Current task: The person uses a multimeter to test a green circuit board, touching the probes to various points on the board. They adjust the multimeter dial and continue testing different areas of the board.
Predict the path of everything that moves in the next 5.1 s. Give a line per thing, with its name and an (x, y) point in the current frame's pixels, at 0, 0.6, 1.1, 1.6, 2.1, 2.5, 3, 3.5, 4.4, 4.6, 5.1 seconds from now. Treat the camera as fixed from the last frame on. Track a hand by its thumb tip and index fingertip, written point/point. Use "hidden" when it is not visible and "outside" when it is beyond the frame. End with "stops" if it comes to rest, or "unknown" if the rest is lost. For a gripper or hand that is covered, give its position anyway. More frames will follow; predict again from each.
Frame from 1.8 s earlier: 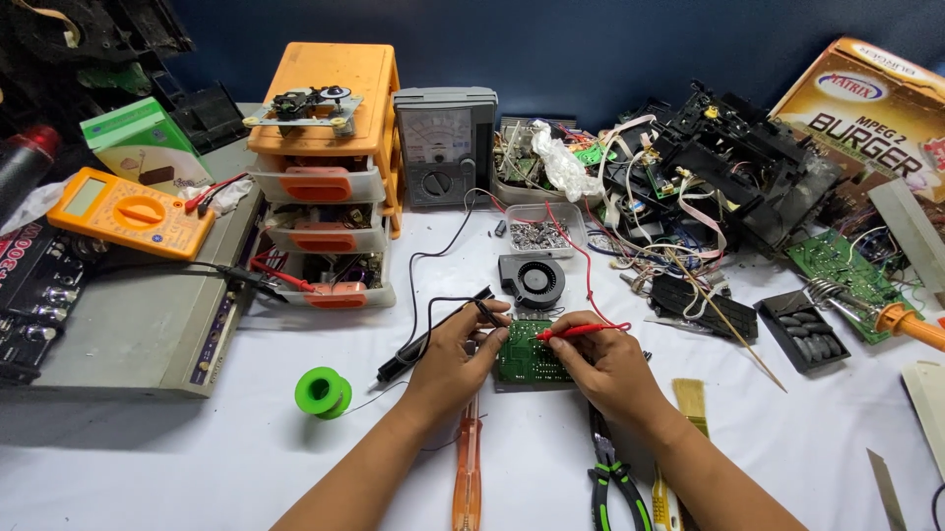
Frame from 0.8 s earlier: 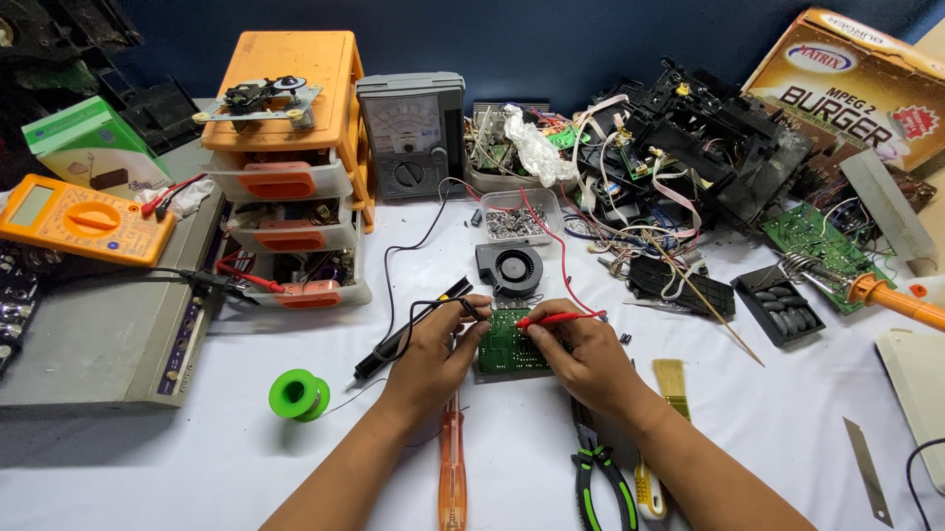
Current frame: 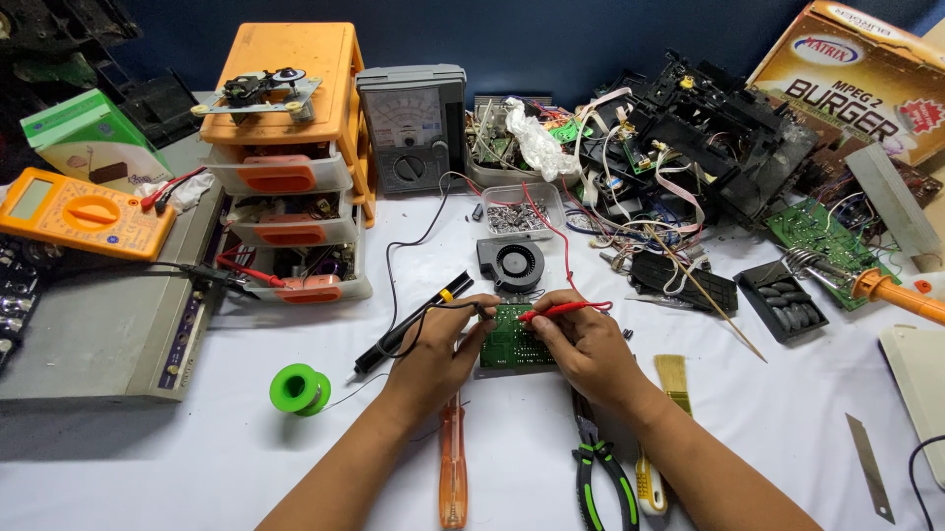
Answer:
red test probe: (558, 310) (580, 296) (572, 302) (571, 301) (571, 302) (570, 301) (570, 302) (596, 288) (589, 293) stops
black test probe: (475, 308) (461, 302) (462, 305) (453, 296) stops
left hand: (486, 323)/(498, 307) (484, 320)/(486, 301) (490, 323)/(489, 309) (475, 306)/(474, 296) stops
right hand: (537, 318)/(532, 310) (561, 307)/(557, 301) (554, 315)/(548, 307) (554, 315)/(548, 309) (553, 315)/(548, 308) (553, 315)/(548, 307) (555, 315)/(550, 307) (575, 298)/(572, 294) (568, 306)/(564, 299) stops

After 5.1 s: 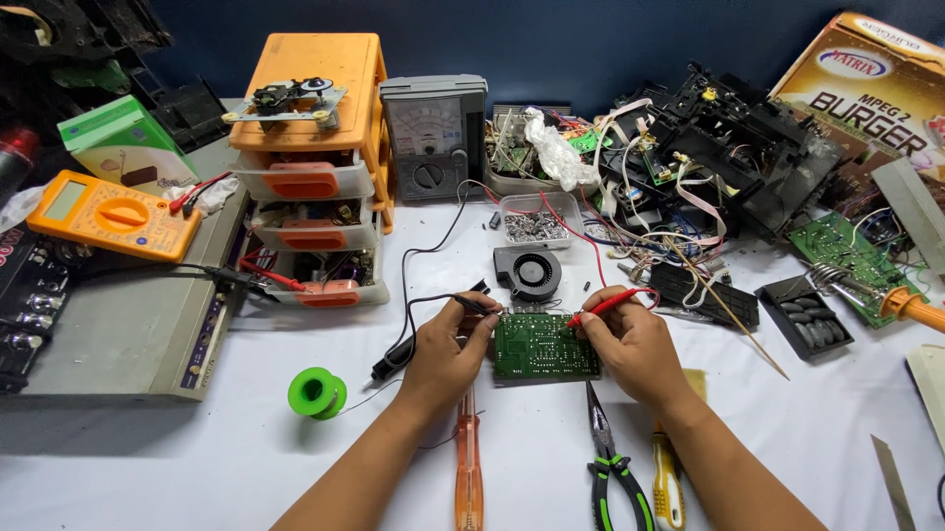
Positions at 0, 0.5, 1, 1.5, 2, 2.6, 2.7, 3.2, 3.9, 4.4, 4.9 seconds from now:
red test probe: (604, 305) (556, 318) (566, 311) (627, 302) (631, 306) stops
right hand: (586, 317)/(582, 312) (531, 329)/(524, 314) (541, 318)/(537, 306) (605, 310)/(606, 303) (605, 318)/(605, 311) (606, 317)/(604, 313) (607, 318)/(605, 313) (604, 318)/(602, 312) stops

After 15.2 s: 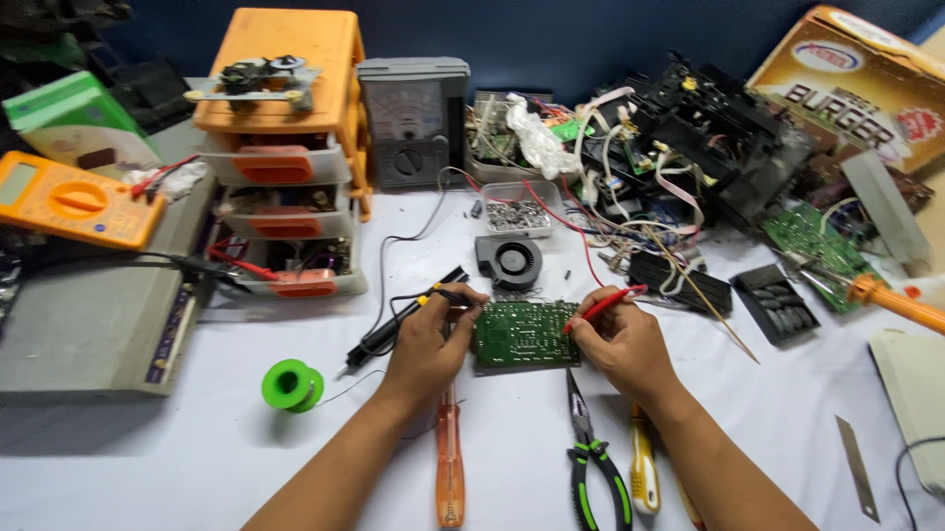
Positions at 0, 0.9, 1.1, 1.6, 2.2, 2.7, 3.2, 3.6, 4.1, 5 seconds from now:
red test probe: (598, 307) (588, 318) (587, 319) (586, 319) (586, 318) (591, 318) (588, 322) stops
right hand: (576, 323)/(580, 315) (563, 338)/(564, 328) (564, 338)/(563, 328) (562, 338)/(562, 328) (563, 339)/(563, 328) (568, 335)/(568, 323) (565, 342)/(565, 330) stops

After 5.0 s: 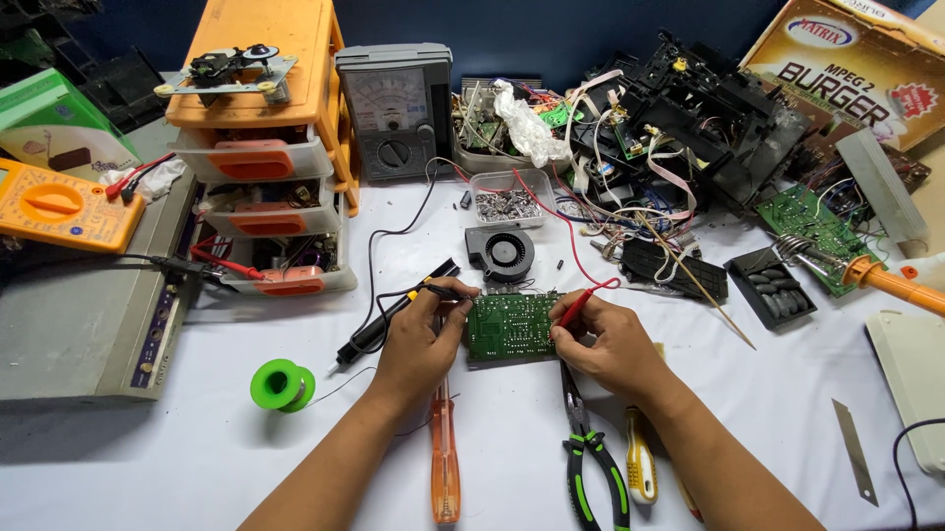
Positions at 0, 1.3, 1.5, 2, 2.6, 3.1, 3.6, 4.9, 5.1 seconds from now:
red test probe: (574, 310) (612, 281) (633, 258) (528, 228) (402, 238) (391, 243) (387, 228) hidden hidden
black test probe: (444, 292) (438, 288) (410, 261) (397, 271) (373, 289) (373, 289) (373, 289) hidden hidden
orange digital multimeter: (50, 204) (50, 204) (50, 204) (50, 204) (50, 204) (44, 206) outside (380, 257) (407, 272)
left hand: (463, 309)/(470, 294) (458, 298)/(460, 279) (426, 286)/(421, 251) (387, 301)/(391, 265) (311, 300)/(303, 280) (48, 223)/outside outside (344, 267)/(365, 221) (372, 283)/(392, 240)
right hand: (555, 334)/(551, 321) (594, 300)/(578, 277) (621, 282)/(613, 246) (542, 239)/(528, 225) (421, 228)/(411, 229) (418, 229)/(405, 231) (429, 230)/(410, 228) (427, 243)/(410, 224) (465, 264)/(454, 241)

